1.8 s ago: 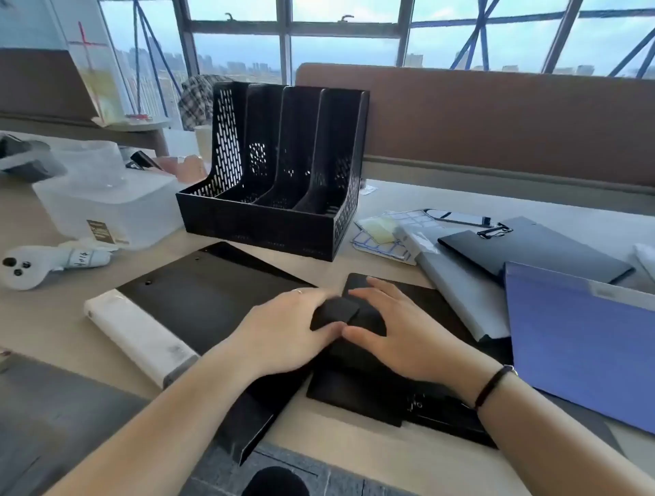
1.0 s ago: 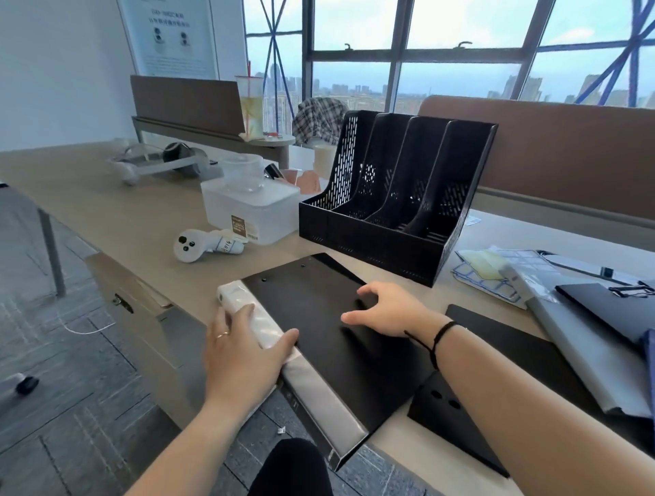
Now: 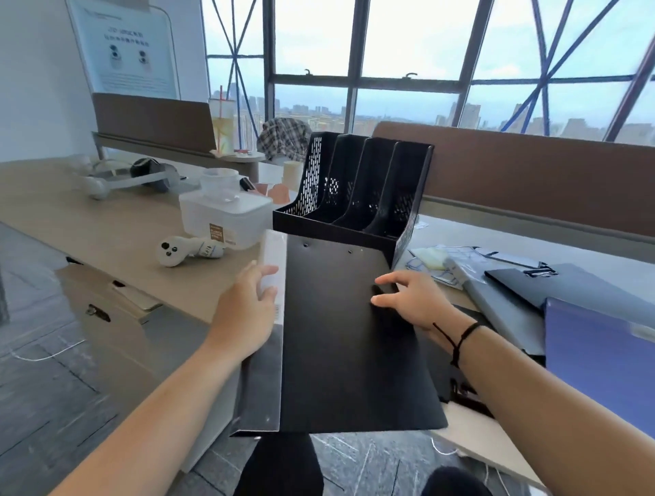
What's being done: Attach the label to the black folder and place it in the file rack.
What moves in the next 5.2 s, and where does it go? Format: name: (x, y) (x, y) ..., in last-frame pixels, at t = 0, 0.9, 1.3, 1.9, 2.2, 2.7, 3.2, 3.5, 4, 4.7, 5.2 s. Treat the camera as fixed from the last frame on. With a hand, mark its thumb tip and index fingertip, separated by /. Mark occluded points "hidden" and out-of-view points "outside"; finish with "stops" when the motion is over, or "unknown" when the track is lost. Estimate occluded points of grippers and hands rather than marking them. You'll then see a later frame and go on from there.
black folder with white spine: (333, 332) (430, 344) (426, 316) (433, 310) stops
yellow sheet of blue-bordered labels: (435, 257) (435, 257) (435, 257) (435, 257) (462, 260) (461, 260) (452, 263) (462, 256) (429, 271) (432, 291) (436, 291)
white label with blue border: hidden hidden hidden hidden hidden hidden hidden hidden hidden (465, 293) (472, 280)
left hand: (268, 285)/(276, 265) (414, 311)/(414, 292) (432, 289)/(430, 266) (435, 281)/(426, 256) (429, 278)/(424, 255) (428, 280)/(426, 256) (422, 279)/(417, 258) (423, 278)/(418, 259) (427, 249)/(432, 247) (438, 269)/(433, 247) (445, 285)/(447, 278)
right hand: (371, 302)/(373, 283) (468, 319)/(478, 304) (473, 299)/(452, 286) (448, 263)/(463, 256) (443, 261)/(460, 265) (430, 255)/(455, 261) (445, 257)/(455, 261) (476, 259)/(471, 269) (457, 291)/(433, 285) (460, 292)/(468, 268) (467, 282)/(476, 277)

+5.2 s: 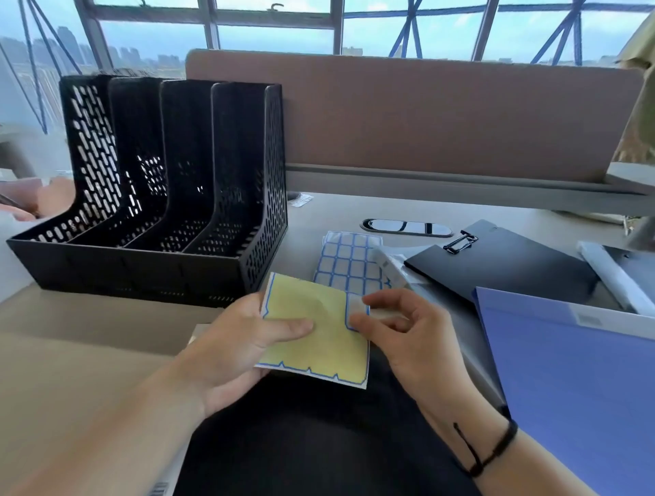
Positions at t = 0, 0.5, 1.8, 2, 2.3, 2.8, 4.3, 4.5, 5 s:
yellow sheet of blue-bordered labels: (315, 322) (312, 313) (325, 331) (325, 332) (322, 330) (321, 320) (331, 282) stops
white label with blue border: (357, 312) (359, 307) (353, 318) (353, 319) (361, 325) (387, 314) (350, 335) (346, 344) (338, 348)
left hand: (316, 335)/(321, 312) (321, 333)/(317, 263) (314, 329)/(340, 306) (309, 330)/(335, 312) (301, 326)/(331, 315) (286, 331)/(321, 312) (304, 339)/(289, 340) (300, 338)/(308, 319) (320, 333)/(314, 342)
right hand: (350, 317)/(361, 306) (348, 330)/(356, 311) (348, 328)/(345, 328) (352, 324)/(349, 333) (363, 315)/(362, 326) (384, 294)/(385, 309) (362, 336)/(365, 324) (359, 338)/(361, 332) (354, 343)/(351, 334)

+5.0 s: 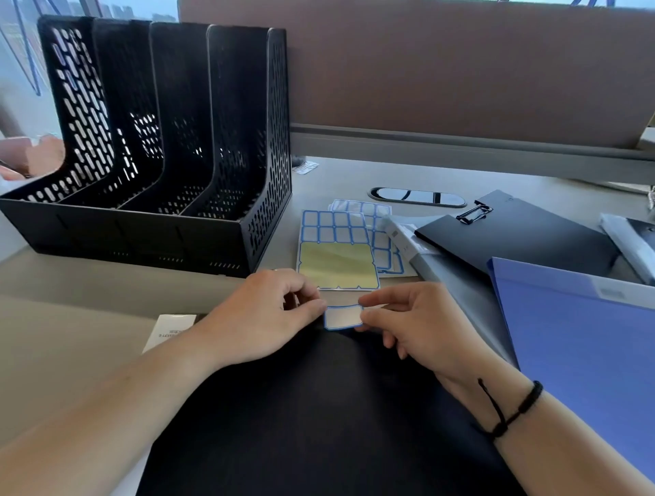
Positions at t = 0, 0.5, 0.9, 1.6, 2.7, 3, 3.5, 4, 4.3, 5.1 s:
black folder with white spine: (266, 421) (266, 421) (266, 421) (266, 421) (266, 421) (266, 421) (281, 413) (276, 407) (279, 405) (275, 410)
left hand: (326, 301)/(320, 311) (331, 317)/(327, 308) (328, 318)/(332, 299) (312, 322)/(332, 313) (313, 319)/(334, 316) (336, 333)/(350, 319) (333, 318)/(343, 285) (340, 335)/(343, 284) (349, 313)/(322, 323) (346, 310)/(320, 323)
right hand: (361, 312)/(359, 303) (361, 314)/(358, 305) (361, 315)/(356, 306) (362, 314)/(357, 307) (377, 313)/(368, 305) (381, 298)/(371, 305) (346, 318)/(354, 305) (364, 305)/(356, 298) (336, 312)/(353, 308) (353, 304)/(356, 314)

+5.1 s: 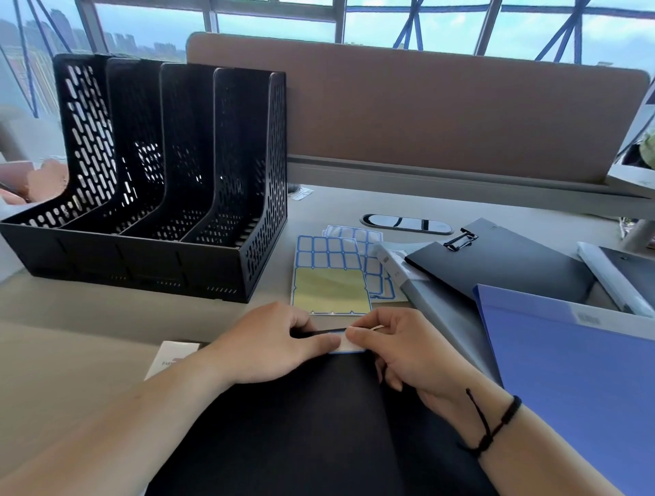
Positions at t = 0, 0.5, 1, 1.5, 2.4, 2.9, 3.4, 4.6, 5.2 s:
black folder with white spine: (274, 435) (276, 432) (274, 434) (274, 430) (271, 448) (239, 486) outside outside outside
white label with blue border: (347, 343) (347, 346) (345, 343) (347, 344) (81, 31) stops
left hand: (340, 336)/(315, 348) (344, 339)/(314, 349) (343, 342)/(313, 349) (343, 321)/(298, 351) (332, 309)/(300, 337) (208, 370)/(180, 318) (75, 436)/(105, 418) outside outside
right hand: (346, 330)/(349, 339) (343, 335)/(346, 340) (347, 352)/(343, 336) (344, 326)/(346, 339) (342, 324)/(346, 338) (330, 391)/(333, 321) (312, 379)/(336, 312) outside outside

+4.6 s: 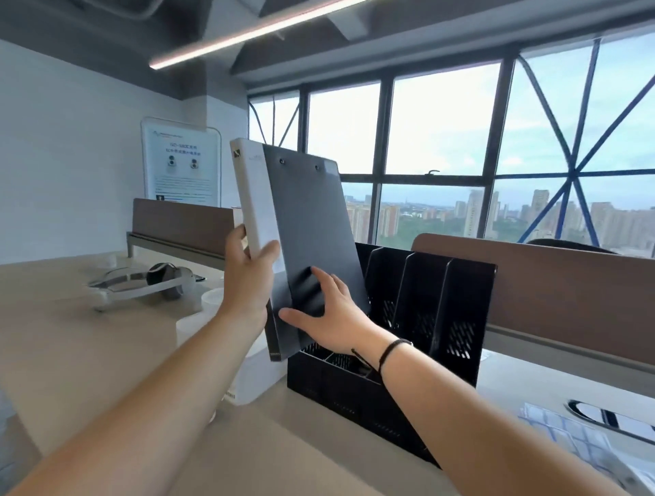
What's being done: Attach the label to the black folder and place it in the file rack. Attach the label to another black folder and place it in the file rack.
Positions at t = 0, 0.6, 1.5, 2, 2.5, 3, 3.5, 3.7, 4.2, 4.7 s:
black folder with white spine: (297, 245) (295, 227) (291, 230) (329, 259) (325, 290) (326, 284) stops
left hand: (276, 241)/(256, 223) (272, 248)/(255, 230) (275, 249)/(258, 231) (317, 263)/(305, 249) (307, 308)/(290, 284) (468, 403)/(475, 365) outside outside outside outside
right hand: (282, 311)/(314, 265) (274, 315)/(302, 260) (275, 321)/(297, 266) (312, 322)/(329, 278) (315, 344)/(323, 317) (487, 411)/(482, 369) outside outside outside outside

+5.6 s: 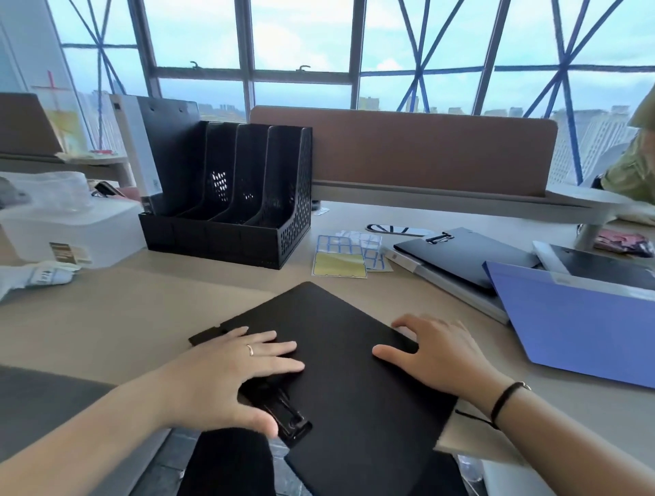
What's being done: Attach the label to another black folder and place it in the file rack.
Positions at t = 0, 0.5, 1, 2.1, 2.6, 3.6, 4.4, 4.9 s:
black folder with metal clip: (333, 373) (332, 382) (322, 358) (329, 280) stops
yellow sheet of blue-bordered labels: (339, 256) (339, 256) (339, 256) (336, 268) (348, 267) (348, 247) (345, 264) (343, 265)
left hand: (283, 425)/(309, 364) (299, 365)/(311, 322) (324, 327)/(330, 296) (323, 253)/(306, 241) (327, 260)/(323, 223) (339, 224)/(333, 198) (334, 226)/(332, 204) (333, 231)/(330, 207)
right hand: (373, 346)/(391, 328) (342, 362)/(348, 331) (338, 335)/(344, 300) (338, 273)/(339, 259) (338, 252)/(342, 235) (339, 223)/(346, 208) (339, 225)/(339, 205) (339, 232)/(339, 219)

